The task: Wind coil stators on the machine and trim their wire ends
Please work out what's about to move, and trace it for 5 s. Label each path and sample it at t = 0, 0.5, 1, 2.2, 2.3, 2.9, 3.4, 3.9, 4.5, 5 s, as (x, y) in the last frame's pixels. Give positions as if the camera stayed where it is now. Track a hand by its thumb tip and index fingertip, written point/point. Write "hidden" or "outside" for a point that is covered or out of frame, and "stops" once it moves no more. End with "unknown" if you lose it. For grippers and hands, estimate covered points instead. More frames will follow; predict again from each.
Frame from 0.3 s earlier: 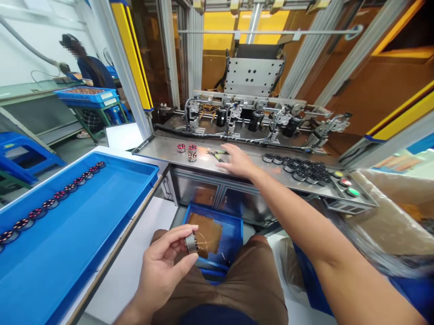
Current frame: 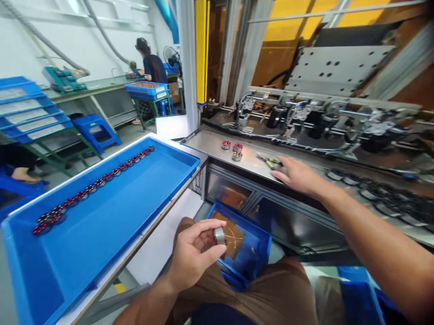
copper-wound stator: (219, 237) (227, 244) (259, 255) (268, 268) (269, 269) (272, 272) (270, 271) (266, 265) (272, 268) (268, 268)
green and black wire cutters: (273, 163) (306, 209) (275, 314) (274, 310) (275, 310) (275, 307) (277, 284) outside outside outside
left hand: (225, 248)/(222, 226) (230, 257)/(229, 234) (263, 270)/(262, 244) (264, 271)/(274, 262) (264, 272)/(275, 263) (265, 276)/(279, 268) (265, 284)/(277, 273) (256, 271)/(277, 262) (257, 274)/(280, 262) (253, 272)/(275, 259)
right hand: (272, 172)/(274, 160) (323, 221)/(289, 208) outside/(276, 286) outside/(279, 281) outside/(281, 280) outside/(281, 276) (286, 306)/(278, 263) outside/(309, 296) outside/(306, 304) outside/(283, 292)

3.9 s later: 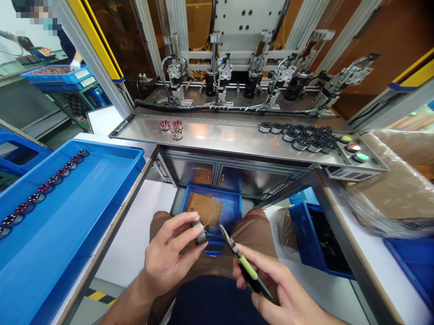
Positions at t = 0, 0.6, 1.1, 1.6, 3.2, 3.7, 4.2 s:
copper-wound stator: (200, 235) (198, 238) (197, 238) (194, 231) (14, 256) hidden hidden
green and black wire cutters: (245, 265) (235, 273) (234, 271) (246, 254) hidden hidden (215, 131)
left hand: (196, 242)/(202, 230) (194, 246)/(193, 233) (192, 245)/(191, 231) (192, 243)/(179, 226) (33, 247)/(27, 244) (23, 256)/(12, 254) (74, 186)/(67, 179)
right hand: (256, 293)/(234, 245) (253, 315)/(225, 256) (243, 305)/(217, 251) (247, 282)/(229, 239) unknown

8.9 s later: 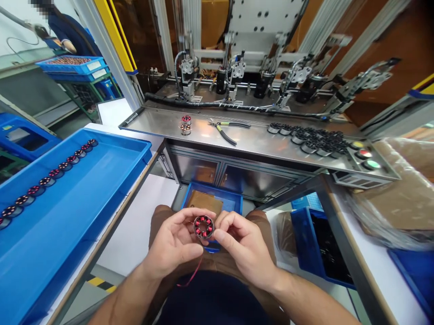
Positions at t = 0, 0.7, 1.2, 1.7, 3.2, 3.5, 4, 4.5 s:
red-wound stator: (203, 227) (203, 236) (203, 237) (199, 231) (200, 238) (202, 242) (205, 240) (205, 236)
left hand: (204, 248)/(207, 215) (205, 245)/(205, 223) (205, 246)/(205, 223) (206, 241)/(201, 218) (207, 248)/(204, 222) (206, 258)/(210, 230) (219, 261)/(215, 227) (216, 251)/(201, 224)
right hand: (214, 232)/(222, 239) (219, 228)/(219, 239) (216, 226)/(218, 235) (212, 245)/(214, 232) (219, 255)/(214, 254) (220, 264)/(219, 240) (223, 253)/(218, 252) (225, 238)/(219, 243)

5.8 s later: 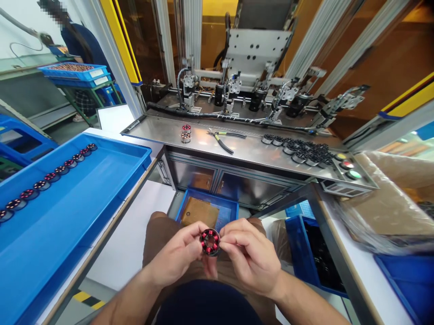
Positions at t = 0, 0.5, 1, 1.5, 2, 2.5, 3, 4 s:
red-wound stator: (210, 241) (210, 242) (212, 240) (211, 236) (211, 223) (216, 230) (217, 232) (212, 237)
left hand: (200, 245)/(214, 240) (193, 254)/(195, 235) (201, 256)/(195, 236) (205, 251)/(199, 229) (208, 238)/(213, 221) (209, 230)/(223, 233) (215, 247)/(210, 220) (204, 246)/(208, 231)
right hand: (225, 241)/(221, 246) (225, 238)/(222, 245) (228, 233)/(226, 240) (233, 230)/(228, 236) (234, 225)/(230, 232) (233, 229)/(230, 236) (233, 225)/(231, 232) (231, 229)/(214, 231)

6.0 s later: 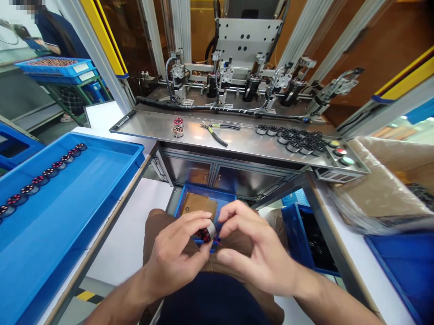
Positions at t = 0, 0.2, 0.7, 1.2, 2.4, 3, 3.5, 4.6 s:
green and black wire cutters: (216, 131) (216, 131) (216, 131) (212, 131) (226, 261) (224, 254) (220, 257) (232, 253)
red-wound stator: (207, 232) (205, 240) (194, 241) (165, 225) (194, 218) (197, 224) (197, 232) (197, 232)
left hand: (204, 243)/(212, 224) (201, 252)/(211, 232) (191, 248)/(199, 234) (169, 234)/(164, 215) (198, 228)/(193, 208) (200, 236)/(196, 214) (196, 237)/(199, 226) (192, 244)/(195, 229)
right hand: (224, 246)/(226, 239) (222, 227)/(223, 239) (221, 238)/(214, 244) (209, 140)/(214, 127) (228, 282)/(220, 243) (227, 268)/(214, 236) (226, 272)/(213, 234) (239, 275)/(221, 235)

